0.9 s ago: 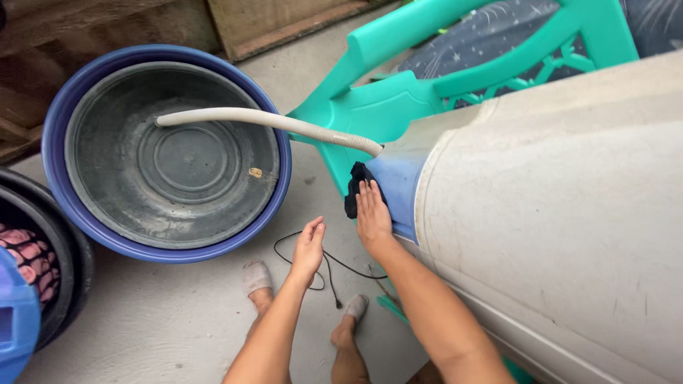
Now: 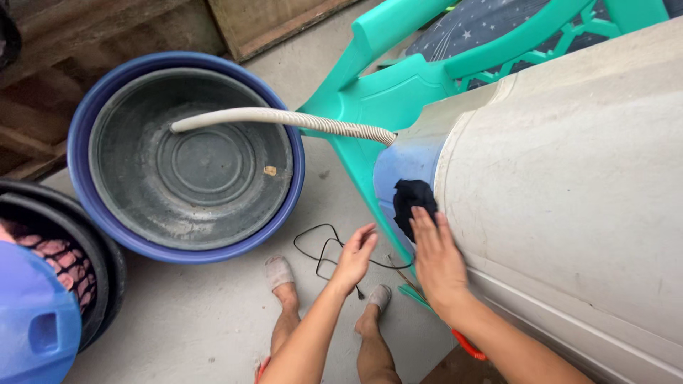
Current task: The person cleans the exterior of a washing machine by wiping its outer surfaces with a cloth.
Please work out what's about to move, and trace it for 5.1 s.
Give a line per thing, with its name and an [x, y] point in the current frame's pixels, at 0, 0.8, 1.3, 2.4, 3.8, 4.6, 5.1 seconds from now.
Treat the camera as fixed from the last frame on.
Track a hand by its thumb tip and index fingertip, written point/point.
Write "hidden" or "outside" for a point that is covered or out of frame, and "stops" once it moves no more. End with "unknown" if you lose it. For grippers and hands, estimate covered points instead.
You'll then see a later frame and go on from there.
black cloth: [414, 206] [448, 194] [423, 141] [435, 158] outside outside [671, 81]
left hand: [373, 236]/[373, 225] [372, 246]/[371, 235] [346, 230]/[345, 222] [444, 139]/[433, 129] outside outside [671, 109]/[670, 65]
right hand: [415, 256]/[410, 218] [437, 251]/[441, 207] [408, 169]/[419, 138] [470, 243]/[489, 199] outside outside outside

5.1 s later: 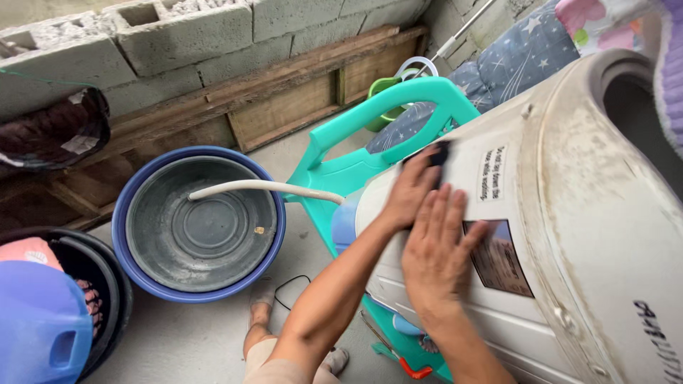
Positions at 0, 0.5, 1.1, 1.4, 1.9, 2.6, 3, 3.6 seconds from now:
black cloth: [430, 162] [360, 192] [365, 203] [492, 186] [395, 272] [441, 295] [498, 355] outside
left hand: [431, 175]/[431, 156] [367, 174]/[363, 171] [368, 187]/[369, 177] [487, 179]/[488, 145] [419, 277]/[388, 262] [464, 307]/[436, 288] [520, 369]/[514, 351] outside
right hand: [424, 230]/[438, 200] [440, 210]/[448, 182] [424, 237]/[423, 203] [486, 326]/[489, 292] outside outside outside outside

